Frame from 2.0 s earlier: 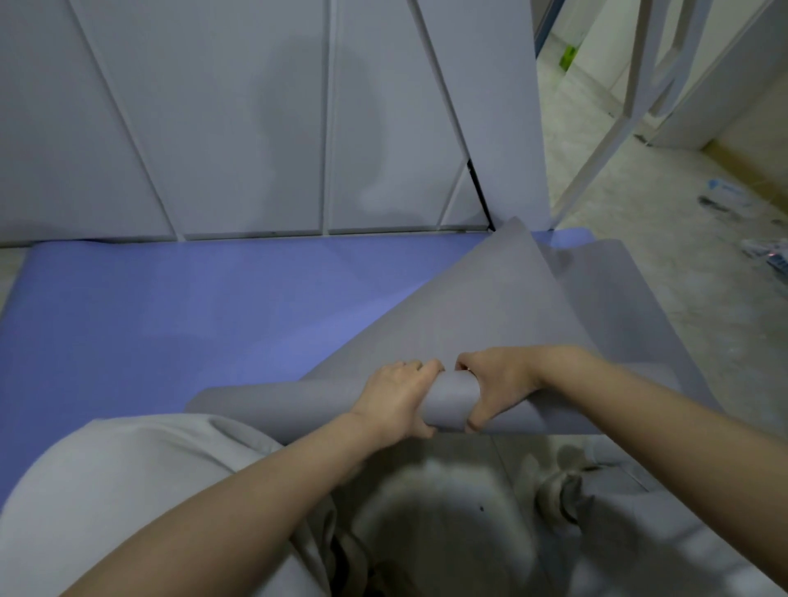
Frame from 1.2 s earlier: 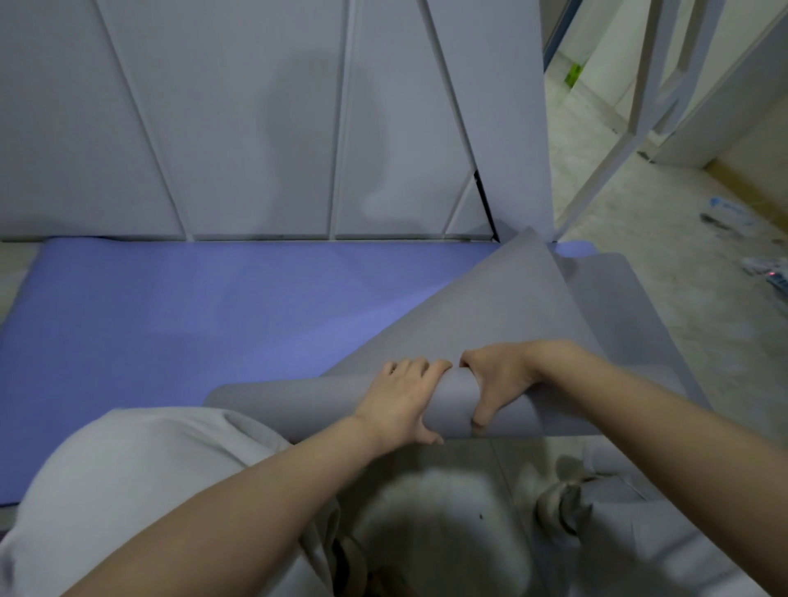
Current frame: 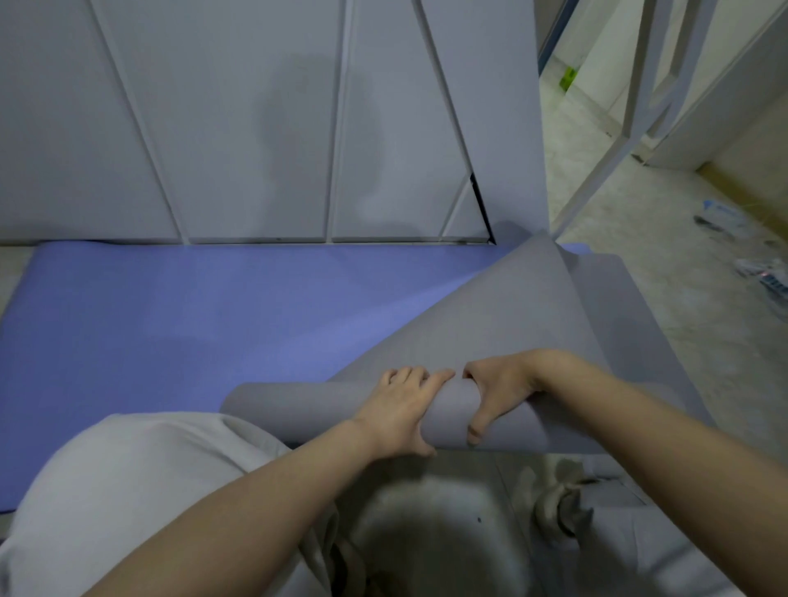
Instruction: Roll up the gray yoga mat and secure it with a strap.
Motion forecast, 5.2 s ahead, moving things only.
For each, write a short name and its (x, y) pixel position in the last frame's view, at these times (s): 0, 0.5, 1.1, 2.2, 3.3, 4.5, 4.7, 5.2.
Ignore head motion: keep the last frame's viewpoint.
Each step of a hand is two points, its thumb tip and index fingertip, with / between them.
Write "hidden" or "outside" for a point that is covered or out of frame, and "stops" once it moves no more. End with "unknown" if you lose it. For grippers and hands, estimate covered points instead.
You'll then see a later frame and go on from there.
gray yoga mat: (456, 400) (441, 386) (461, 389) (470, 395) (487, 377) (424, 404) (433, 398) (434, 391)
left hand: (436, 446)/(449, 368) (422, 429)/(433, 374) (440, 430)/(447, 356) (431, 432)/(443, 368) (431, 429)/(442, 339) (399, 441)/(420, 386) (418, 437)/(443, 361) (416, 419)/(442, 357)
right hand: (467, 444)/(464, 393) (457, 415)/(438, 359) (471, 426)/(481, 386) (455, 427)/(479, 388) (500, 393)/(490, 333) (463, 445)/(456, 384) (470, 443)/(464, 380) (463, 427)/(463, 364)

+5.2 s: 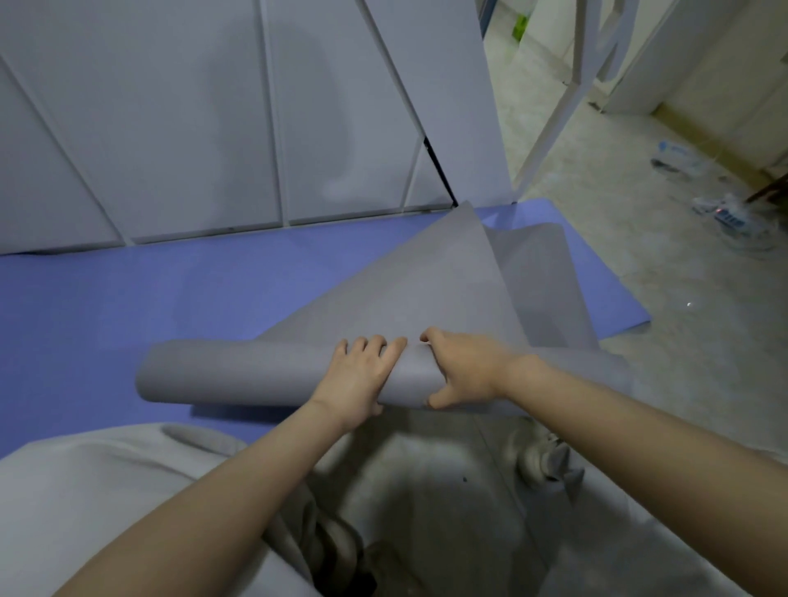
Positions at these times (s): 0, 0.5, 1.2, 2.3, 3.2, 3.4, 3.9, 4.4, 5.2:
gray yoga mat: (396, 367) (408, 390) (410, 376) (423, 403) (426, 400) (424, 392) (434, 398) (431, 385) (415, 392)
left hand: (383, 396)/(402, 331) (393, 425)/(409, 350) (381, 403)/(408, 348) (399, 427)/(418, 378) (399, 435)/(417, 367) (399, 425)/(414, 367) (403, 434)/(418, 359) (393, 415)/(410, 354) (387, 427)/(401, 361)
right hand: (427, 398)/(424, 336) (428, 429)/(429, 363) (433, 410)/(419, 347) (439, 440)/(428, 376) (442, 434)/(444, 380) (442, 429)/(436, 367) (448, 435)/(450, 369) (435, 417)/(444, 358) (444, 423)/(433, 361)

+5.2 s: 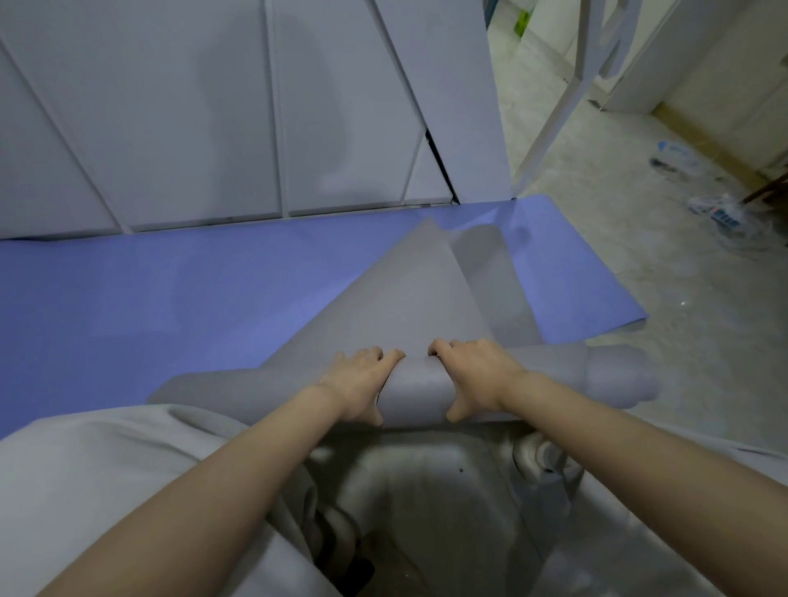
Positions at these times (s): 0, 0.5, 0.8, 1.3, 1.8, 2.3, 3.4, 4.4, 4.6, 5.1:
gray yoga mat: (416, 382) (424, 379) (422, 381) (434, 374) (430, 373) (440, 365) (446, 353) (406, 352) (398, 382) (401, 395)
left hand: (389, 415)/(402, 351) (396, 413)/(405, 349) (394, 416)/(407, 355) (402, 415)/(405, 330) (399, 406)/(409, 345) (404, 401)/(409, 324) (405, 391)/(405, 313) (363, 386)/(404, 325) (383, 407)/(404, 346) (382, 422)/(404, 362)
right hand: (445, 411)/(434, 351) (444, 406)/(441, 344) (455, 410)/(436, 346) (454, 403)/(450, 337) (456, 401)/(433, 339) (456, 392)/(448, 326) (463, 369)/(447, 318) (468, 408)/(468, 332) (461, 423)/(457, 353) (470, 463)/(456, 380)

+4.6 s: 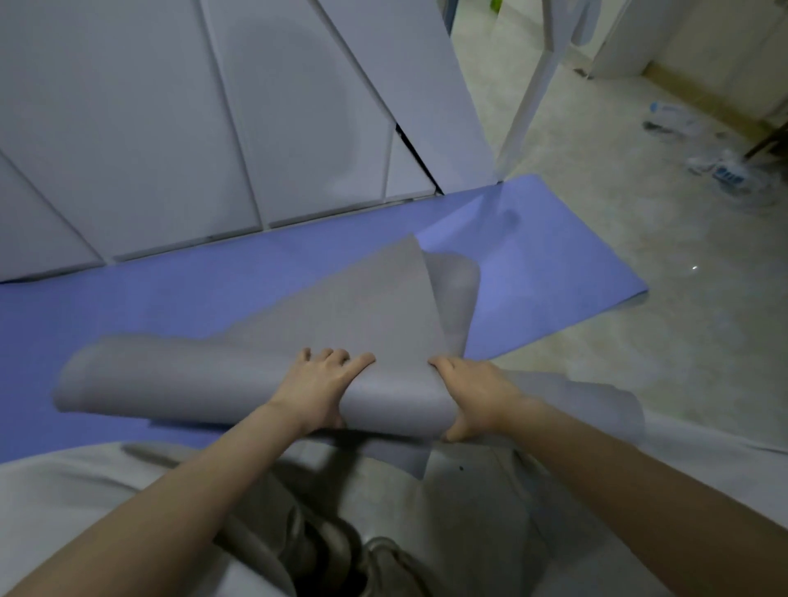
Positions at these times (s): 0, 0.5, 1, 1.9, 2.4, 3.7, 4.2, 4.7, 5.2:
gray yoga mat: (369, 391) (373, 404) (394, 401) (402, 414) (414, 397) (415, 389) (420, 394) (424, 392) (430, 389)
left hand: (356, 419)/(374, 353) (355, 434)/(376, 369) (365, 440)/(377, 354) (383, 442)/(403, 369) (369, 447)/(378, 353) (360, 448)/(376, 354) (378, 413)/(393, 352) (376, 413)/(387, 338) (389, 413)/(396, 340)
right hand: (437, 427)/(429, 355) (448, 468)/(430, 382) (428, 424)/(418, 359) (441, 479)/(433, 398) (425, 422)/(426, 359) (425, 419)/(427, 350) (433, 442)/(427, 356) (433, 415)/(429, 349) (431, 416)/(436, 349)

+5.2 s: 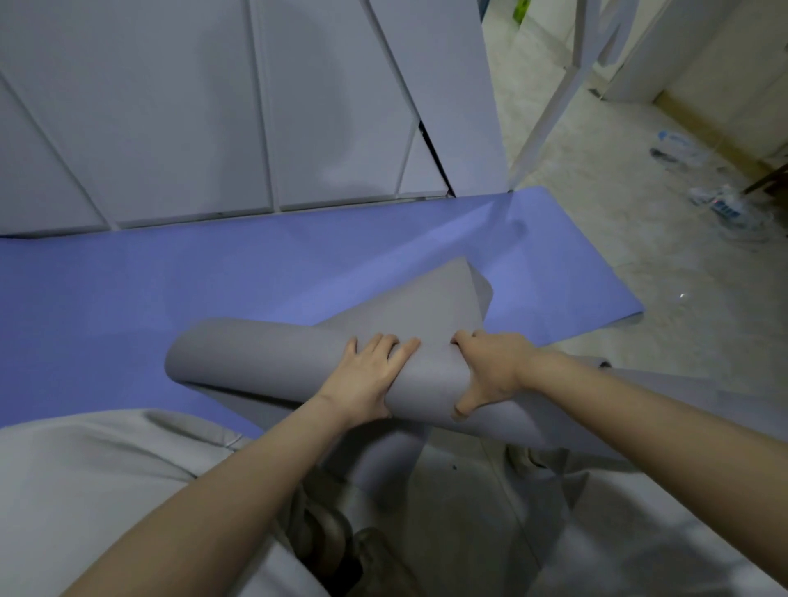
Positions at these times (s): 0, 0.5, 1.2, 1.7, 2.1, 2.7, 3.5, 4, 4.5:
gray yoga mat: (446, 385) (440, 378) (443, 372) (449, 362) (450, 365) (464, 244) (405, 364) (437, 367) (443, 383)
left hand: (402, 405)/(415, 335) (400, 401)/(417, 337) (404, 397)/(411, 319) (400, 399)/(407, 323) (369, 401)/(384, 316) (378, 252)/(410, 197) (338, 382)/(358, 307) (353, 413)/(393, 314) (364, 396)/(400, 334)
right hand: (448, 411)/(454, 346) (464, 424)/(450, 351) (449, 394)/(451, 327) (460, 381)/(455, 319) (475, 381)/(471, 324) (513, 302)/(522, 235) (452, 389)/(444, 326) (445, 375)/(450, 339) (432, 383)/(447, 340)

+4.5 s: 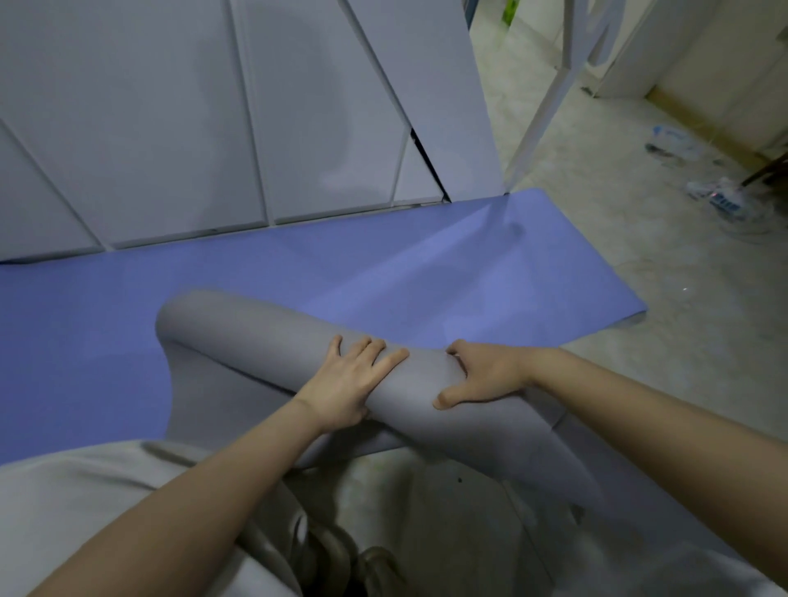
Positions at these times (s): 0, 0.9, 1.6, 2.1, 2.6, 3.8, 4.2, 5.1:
gray yoga mat: (443, 400) (446, 396) (459, 396) (451, 375) (464, 360) (435, 320) (415, 398) (427, 428)
left hand: (363, 416)/(397, 351) (378, 414)/(396, 342) (397, 409)/(417, 348) (404, 393)/(428, 322) (362, 389)/(381, 303) (327, 372)/(337, 280) (324, 418)/(332, 336) (401, 443)/(420, 369)
right hand: (431, 403)/(445, 355) (437, 407)/(459, 349) (465, 418)/(483, 356) (457, 399)/(448, 331) (502, 391)/(489, 320) (472, 362)/(461, 288) (435, 413)/(427, 345) (440, 466)/(435, 368)

